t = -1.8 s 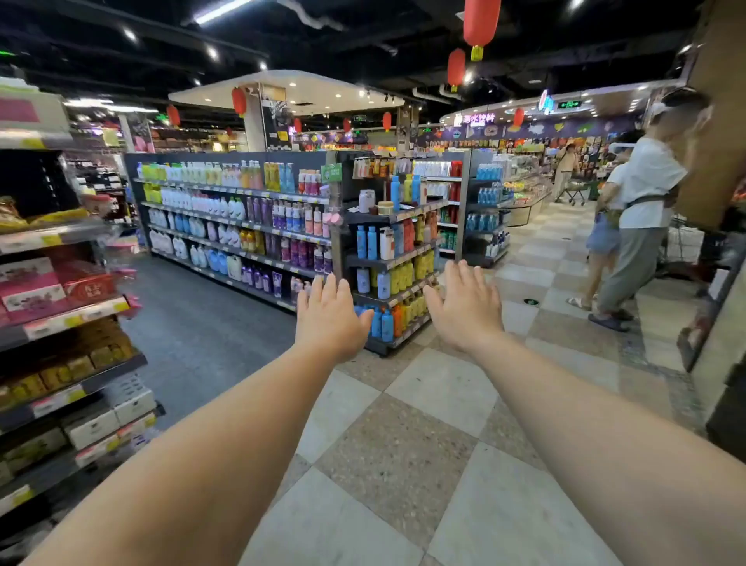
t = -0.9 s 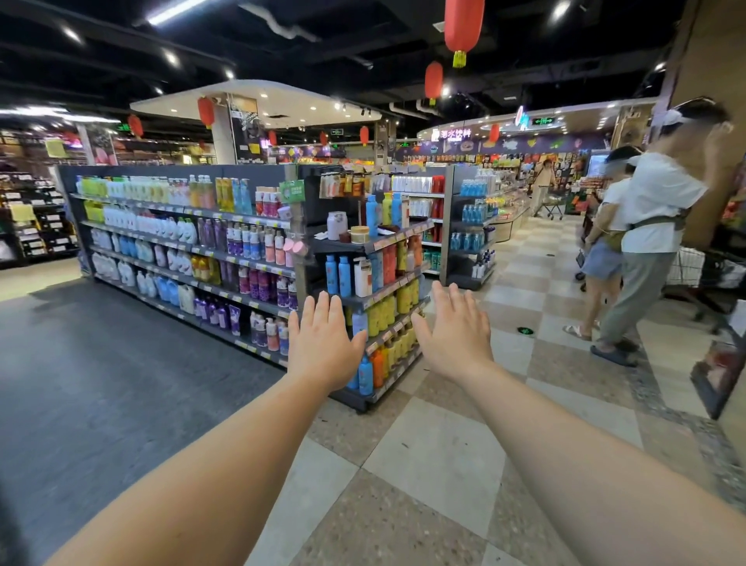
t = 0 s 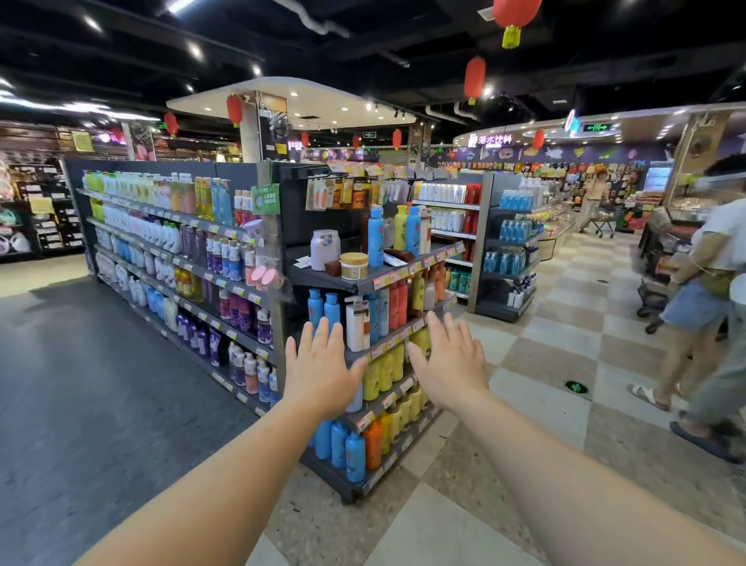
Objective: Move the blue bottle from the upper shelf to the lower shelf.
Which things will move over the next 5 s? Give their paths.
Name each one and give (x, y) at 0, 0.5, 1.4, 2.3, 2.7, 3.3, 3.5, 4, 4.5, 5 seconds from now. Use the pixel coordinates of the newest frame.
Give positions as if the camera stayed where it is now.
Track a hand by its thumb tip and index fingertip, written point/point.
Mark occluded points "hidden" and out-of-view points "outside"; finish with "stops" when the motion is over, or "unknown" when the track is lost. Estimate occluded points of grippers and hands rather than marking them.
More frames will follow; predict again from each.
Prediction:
blue shampoo bottle: (375, 237) (375, 237) (375, 237) (375, 237) (375, 237) (375, 237) (375, 236) (384, 220) (417, 235) (430, 261)
left hand: (363, 351)/(335, 316) (386, 286)/(369, 266) (403, 258)/(384, 248) (370, 244)/(353, 233) (389, 236)/(373, 225) (382, 228)/(354, 217) (382, 228)/(358, 218) (389, 214)/(377, 208) (423, 230)/(410, 223) (437, 254)/(422, 248)
right hand: (411, 337)/(431, 307) (417, 277)/(430, 261) (433, 252)/(433, 240) (383, 238)/(379, 224) (399, 235)/(394, 221) (400, 232)/(396, 217) (401, 233)/(396, 218) (404, 234)/(399, 219) (417, 244)/(407, 228) (437, 261)/(424, 243)

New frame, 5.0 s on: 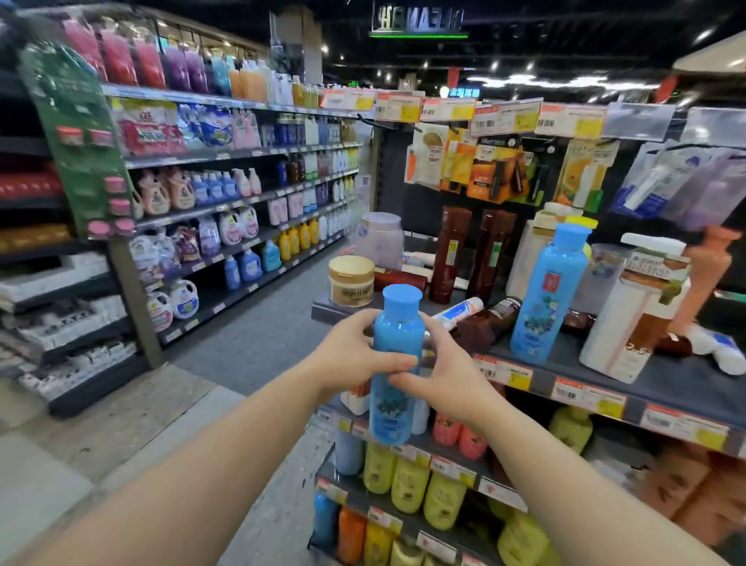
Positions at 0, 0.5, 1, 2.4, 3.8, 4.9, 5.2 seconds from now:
blue shampoo bottle: (395, 365) (380, 359) (396, 359) (397, 373) (421, 347) (379, 355) (348, 379)
white pump bottle with brown label: (356, 398) (356, 398) (356, 398) (355, 374) (403, 251) (423, 263) (423, 263)
left hand: (412, 362)/(402, 321) (395, 359)/(392, 319) (349, 357)/(345, 342) (362, 361)/(344, 347) (414, 234)/(395, 215) (390, 364)/(393, 325) (353, 397)/(354, 361)
right hand: (390, 376)/(405, 312) (367, 364)/(390, 309) (383, 361)/(404, 325) (385, 378)/(413, 345) (411, 353)/(436, 313) (376, 371)/(388, 331) (346, 404)/(371, 353)

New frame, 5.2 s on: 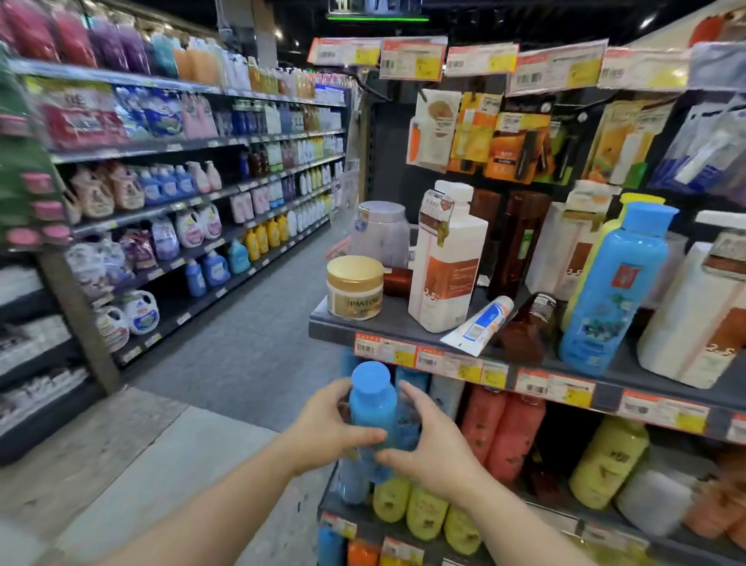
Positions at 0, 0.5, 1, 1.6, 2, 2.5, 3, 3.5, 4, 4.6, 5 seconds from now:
blue shampoo bottle: (373, 420) (353, 402) (363, 394) (364, 396) stops
blue shampoo bottle: (614, 289) (614, 289) (614, 289) (614, 289) (614, 289) (612, 294) (608, 261) (313, 470) (296, 398) (328, 381) (333, 387)
left hand: (380, 441)/(373, 391) (364, 428)/(357, 384) (373, 393)/(360, 370) (376, 401)/(365, 388) (561, 348)/(548, 328) (640, 269)/(581, 220) (644, 250)/(608, 201) (340, 474)/(318, 415) (308, 403)/(296, 371) (340, 372)/(330, 351) (346, 379)/(337, 359)
right hand: (374, 454)/(394, 380) (403, 431)/(418, 376) (413, 447)/(425, 400) (455, 439)/(464, 397) (603, 331)/(626, 312) (608, 285)/(656, 243) (592, 266)/(630, 208) (334, 506)/(340, 404) (311, 462)/(322, 394) (365, 465)/(373, 402) (366, 453)/(377, 399)

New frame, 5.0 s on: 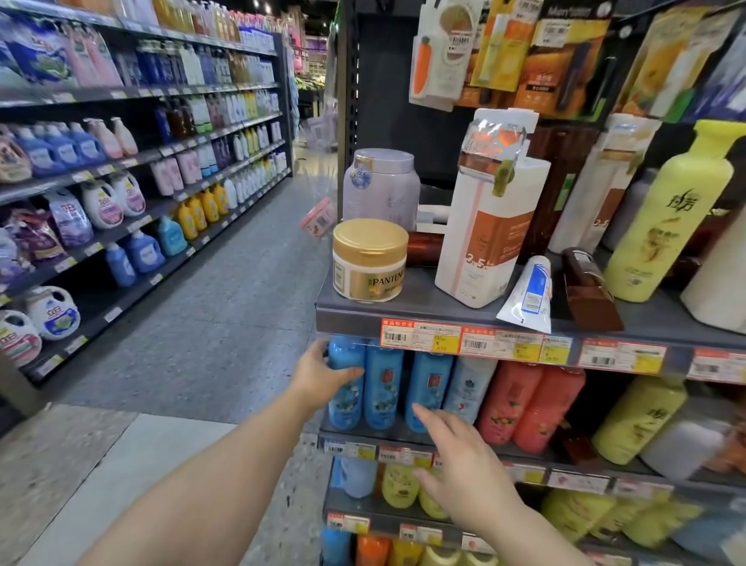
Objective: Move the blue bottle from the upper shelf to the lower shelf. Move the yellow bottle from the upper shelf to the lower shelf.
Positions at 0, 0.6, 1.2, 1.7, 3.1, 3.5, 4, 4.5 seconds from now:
gold-lidded Pantene jar: (369, 260) (369, 260) (369, 260) (369, 260) (419, 230) outside outside outside
left hand: (360, 371)/(343, 347) (356, 390)/(330, 344) (377, 407)/(362, 366) (423, 312)/(421, 274) (465, 233)/(426, 146) outside outside outside
right hand: (411, 461)/(412, 393) (411, 456)/(414, 389) (405, 431)/(403, 356) (453, 347)/(456, 285) (506, 304)/(517, 248) outside outside outside

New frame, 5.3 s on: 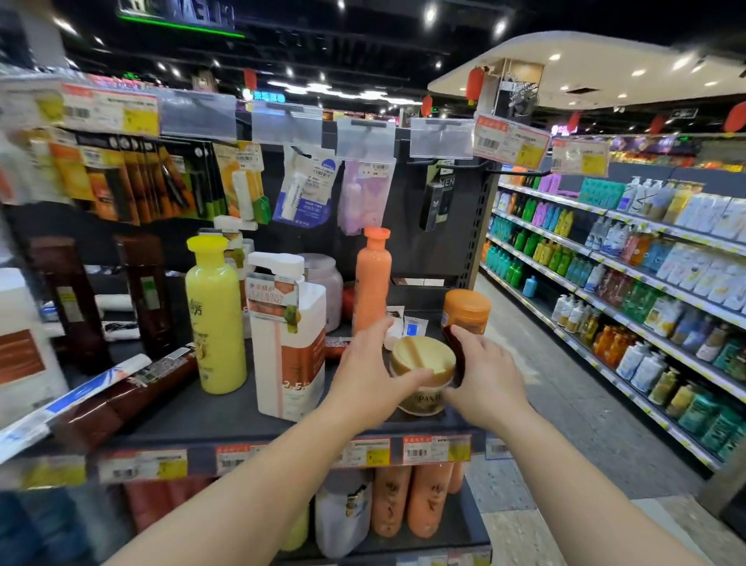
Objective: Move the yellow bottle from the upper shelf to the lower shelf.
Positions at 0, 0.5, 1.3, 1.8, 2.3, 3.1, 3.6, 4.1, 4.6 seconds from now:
yellow shampoo bottle: (216, 315) (216, 315) (213, 316) (162, 274) (123, 461) outside outside outside outside
dark brown bottle: hidden hidden hidden (227, 549) (227, 549) (227, 549) (227, 549) (240, 548) outside
left hand: (431, 371)/(392, 310) (302, 338)/(282, 318) (229, 310)/(192, 273) (184, 281)/(164, 250) (136, 500)/(141, 417) outside/(195, 517) outside/(218, 528) outside/(238, 536) outside/(210, 543)
right hand: (439, 385)/(456, 320) (291, 367)/(326, 296) (270, 369)/(322, 296) (270, 377)/(333, 309) (222, 480)/(244, 402) outside/(195, 536) outside/(267, 544) outside/(276, 549) outside/(260, 550)

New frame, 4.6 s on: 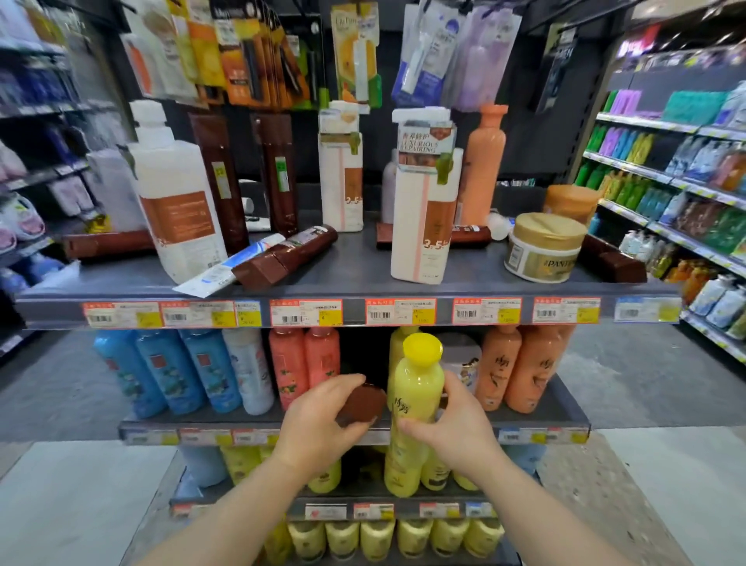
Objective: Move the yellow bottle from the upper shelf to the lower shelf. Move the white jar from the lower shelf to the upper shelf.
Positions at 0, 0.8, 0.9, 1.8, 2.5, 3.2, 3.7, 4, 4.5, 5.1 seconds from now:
yellow shampoo bottle: (415, 403) (369, 350) (373, 353) (377, 347) (355, 386) (369, 372) stops
dark brown bottle: (360, 404) (303, 161) (310, 160) (326, 196) stops
left hand: (372, 420)/(364, 379) (301, 82)/(293, 79) (315, 83)/(296, 73) (365, 359)/(355, 334) (372, 412)/(358, 366) (388, 369)/(365, 357) (389, 365)/(360, 366) (389, 379)/(369, 372) (389, 370)/(357, 345) (477, 371)/(441, 341)
right hand: (397, 419)/(416, 378) (343, 369)/(371, 324) (346, 372)/(374, 327) (356, 370)/(378, 323) (380, 418)/(395, 370) (426, 416)/(429, 392) (425, 409)/(425, 395) (419, 397)/(417, 384) (391, 372)/(390, 357) (491, 387)/(488, 363)

